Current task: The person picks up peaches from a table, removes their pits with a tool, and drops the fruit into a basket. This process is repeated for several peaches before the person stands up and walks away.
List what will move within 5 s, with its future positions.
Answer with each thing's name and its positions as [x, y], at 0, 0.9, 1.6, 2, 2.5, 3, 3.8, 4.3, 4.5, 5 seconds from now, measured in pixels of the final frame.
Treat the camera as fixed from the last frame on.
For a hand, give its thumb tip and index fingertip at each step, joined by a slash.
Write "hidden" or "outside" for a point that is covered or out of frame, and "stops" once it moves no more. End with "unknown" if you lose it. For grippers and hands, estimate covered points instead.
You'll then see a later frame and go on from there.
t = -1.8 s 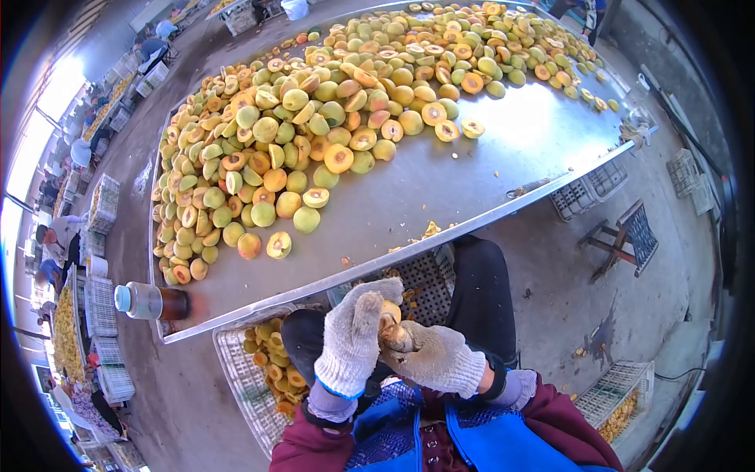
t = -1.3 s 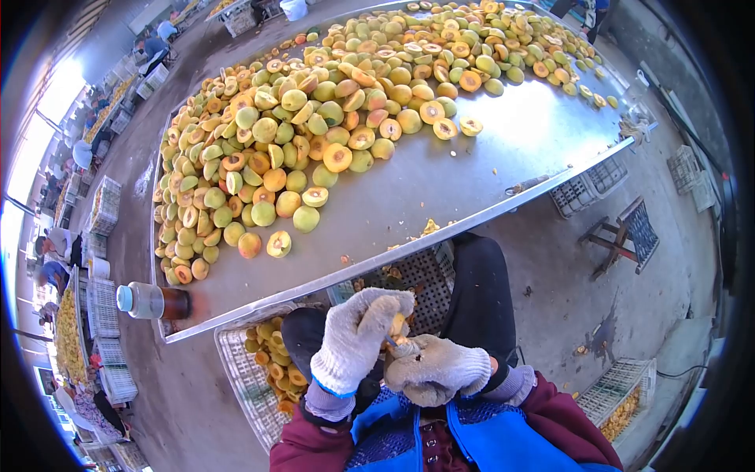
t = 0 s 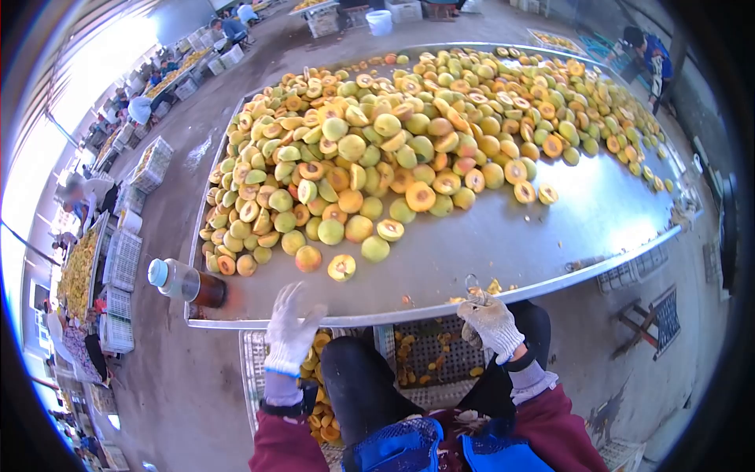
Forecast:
metal pitting tool: [473, 288] [479, 279] [475, 280] [470, 279] [433, 348] [427, 379] [457, 405] [449, 404] [457, 401] [463, 396]
large yellow-orange peach half: hidden hidden [292, 280] [332, 271] [398, 328] [424, 380] [468, 391] [457, 401] [461, 387] [475, 383]
left hand: [321, 311]/[302, 287] [318, 231]/[298, 218] [364, 260]/[361, 245] [334, 279]/[318, 258] [362, 311]/[391, 295] [393, 370]/[414, 340] [455, 387]/[458, 359] [459, 385]/[457, 363] [463, 374]/[460, 352] [471, 366]/[470, 345]
right hand: [461, 309]/[464, 317] [469, 306]/[470, 311] [464, 302]/[464, 305] [463, 298]/[464, 305] [424, 371]/[427, 361] [413, 402]/[426, 382] [443, 437]/[444, 440] [435, 431]/[437, 437] [441, 429]/[441, 437] [444, 425]/[446, 434]

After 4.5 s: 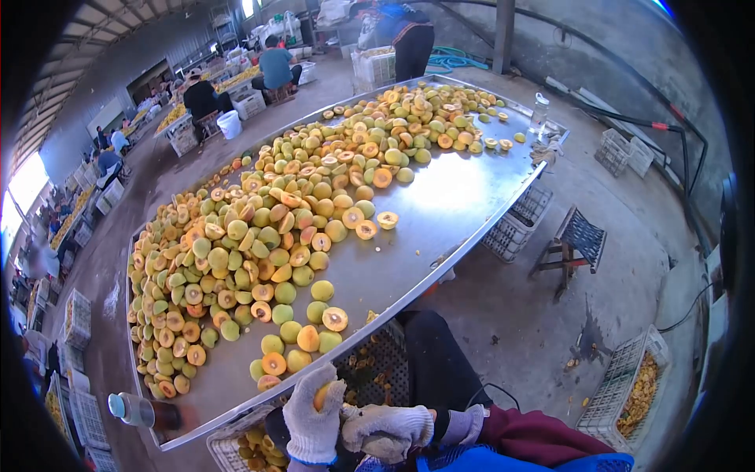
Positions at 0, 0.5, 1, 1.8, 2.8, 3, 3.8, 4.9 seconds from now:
metal pitting tool: [349, 411] [350, 404] [356, 411] [353, 410] [352, 419] [354, 419] [349, 423] [349, 426]
large yellow-orange peach half: [324, 394] [331, 387] [329, 392] [340, 388] [335, 396] [337, 398] [335, 406] [325, 410]
left hand: [341, 388]/[327, 373] [339, 379]/[331, 364] [341, 382]/[334, 370] [343, 377]/[340, 370] [346, 395]/[345, 376] [338, 400]/[350, 379] [312, 411]/[337, 384] [300, 406]/[330, 388]
right hand: [350, 437]/[357, 444] [348, 432]/[359, 440] [356, 444]/[359, 447] [352, 436]/[359, 444] [357, 446]/[361, 454] [361, 448]/[367, 454] [355, 450]/[368, 458] [353, 453]/[358, 457]

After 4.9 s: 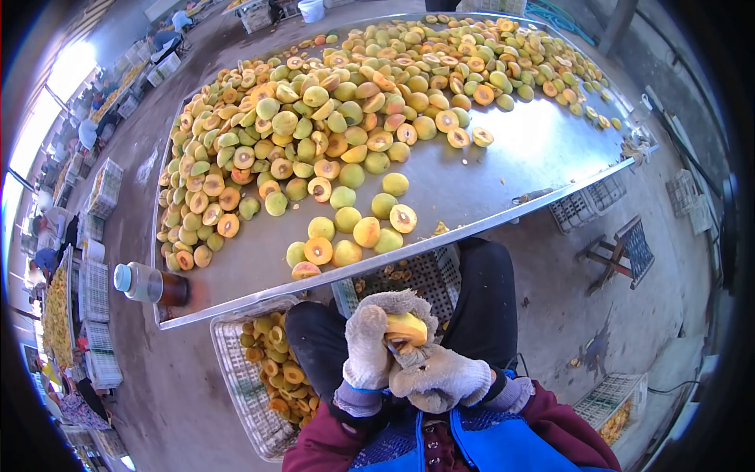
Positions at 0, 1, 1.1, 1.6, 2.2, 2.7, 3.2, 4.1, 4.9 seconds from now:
metal pitting tool: [402, 350] [398, 342] [402, 342] [406, 355] [410, 349] [408, 348] [413, 349] [408, 352] [402, 328]
large yellow-orange peach half: [403, 329] [386, 319] [390, 317] [406, 333] [404, 330] [398, 327] [406, 324] [397, 329] [267, 367]
left hand: [367, 316]/[403, 299] [362, 329]/[372, 296] [377, 336]/[379, 300] [399, 324]/[402, 307] [382, 305]/[406, 302] [399, 321]/[414, 300] [414, 314]/[419, 297] [362, 295]/[406, 296] [249, 356]/[252, 347]
right hand: [398, 385]/[399, 390] [389, 373]/[396, 377] [391, 371]/[400, 378] [404, 390]/[403, 392] [412, 382]/[407, 387] [404, 385]/[407, 387] [408, 381]/[411, 383] [415, 395]/[414, 396] [401, 367]/[405, 369]

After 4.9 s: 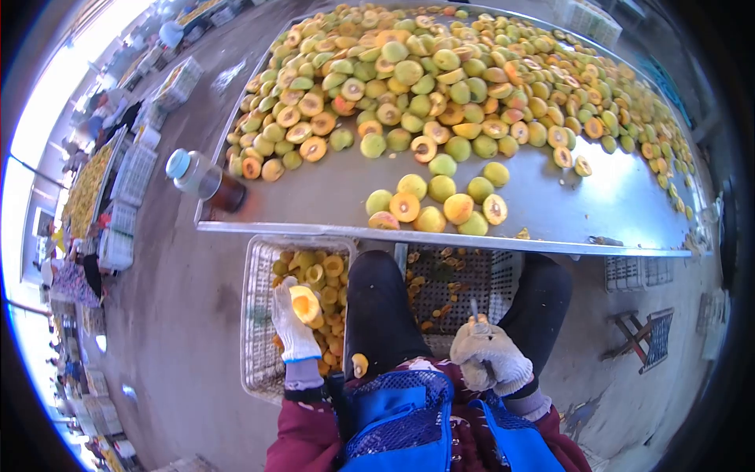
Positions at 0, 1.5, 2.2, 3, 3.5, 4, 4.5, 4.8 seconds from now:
metal pitting tool: [475, 315] [430, 319] [443, 305] [445, 298] [447, 318] [456, 333] [473, 334] [473, 317]
orange peach half: [405, 206] [405, 206] [408, 208] [435, 274] [468, 290] [477, 311] [488, 311] [485, 290]
left hand: [292, 287]/[296, 278] [331, 299]/[328, 279] [410, 210]/[396, 191] [413, 249]/[440, 240] [463, 264]/[478, 269] [474, 290]/[480, 290] [490, 304]/[493, 290] [487, 266]/[497, 274]
right hand: [459, 353]/[460, 356] [415, 349]/[417, 344] [429, 330]/[426, 319] [431, 323]/[441, 308] [434, 340]/[434, 334] [445, 370]/[440, 374] [476, 370]/[465, 377] [464, 353]/[456, 359]

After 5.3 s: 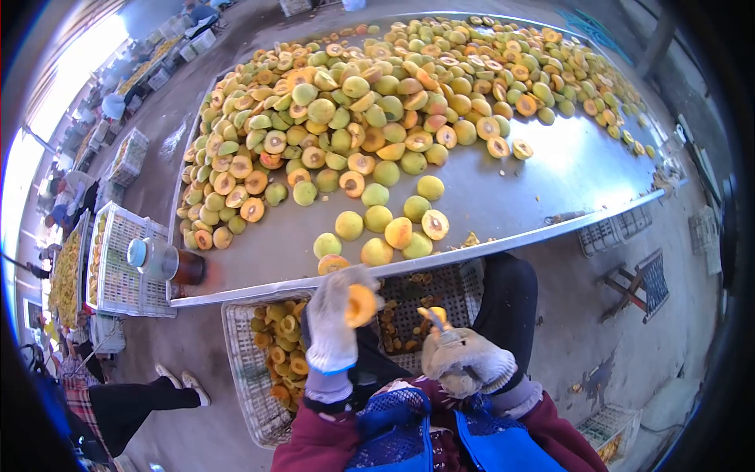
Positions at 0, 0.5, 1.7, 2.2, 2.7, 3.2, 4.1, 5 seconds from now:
metal pitting tool: [440, 326] [425, 325] [400, 341] [447, 310] [407, 342] [449, 306] [399, 346] [430, 346]
blushed yellow peach half: [334, 264] [348, 259] [391, 326] [404, 336] [388, 338] [387, 338] [386, 338] [426, 328]
left hand: [336, 279]/[358, 278] [347, 265]/[333, 251] [359, 319]/[387, 298] [405, 333]/[403, 299] [366, 335]/[386, 306] [421, 328]/[421, 306] [343, 331]/[379, 304] [424, 318]/[430, 296]
right hand: [433, 370]/[436, 373] [426, 363]/[428, 362] [391, 368]/[403, 351] [422, 345]/[421, 331] [397, 372]/[407, 356] [429, 328]/[442, 313] [390, 376]/[405, 353] [413, 379]/[417, 381]

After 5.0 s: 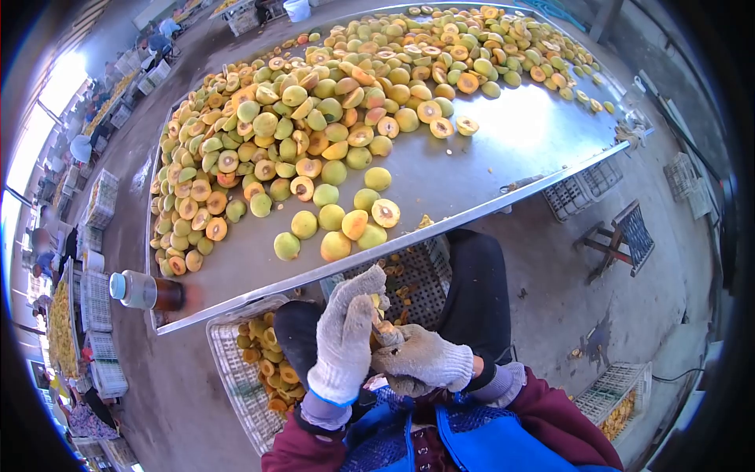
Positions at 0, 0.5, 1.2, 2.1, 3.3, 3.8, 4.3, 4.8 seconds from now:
metal pitting tool: [383, 329] [393, 342] [394, 347] [355, 320] [374, 301] [363, 292] [357, 301] [365, 305]
blushed yellow peach half: [376, 312] [393, 326] [397, 332] [281, 310] hidden hidden hidden hidden
green peach half: [287, 245] [287, 245] [287, 245] [287, 245] [287, 245] [300, 249] [343, 291] [355, 292]
left hand: [363, 299]/[372, 279] [389, 315]/[399, 297] [390, 330]/[402, 309] [245, 289]/[283, 282] [261, 312]/[248, 299] [295, 238]/[300, 229] [311, 274]/[340, 259] [328, 277]/[347, 258]
right hand: [369, 364]/[378, 366] [390, 380]/[387, 384] [402, 382]/[393, 393] [358, 353]/[367, 355] [374, 335]/[374, 322] [357, 321]/[359, 311] [349, 325]/[367, 314] [355, 335]/[364, 330]

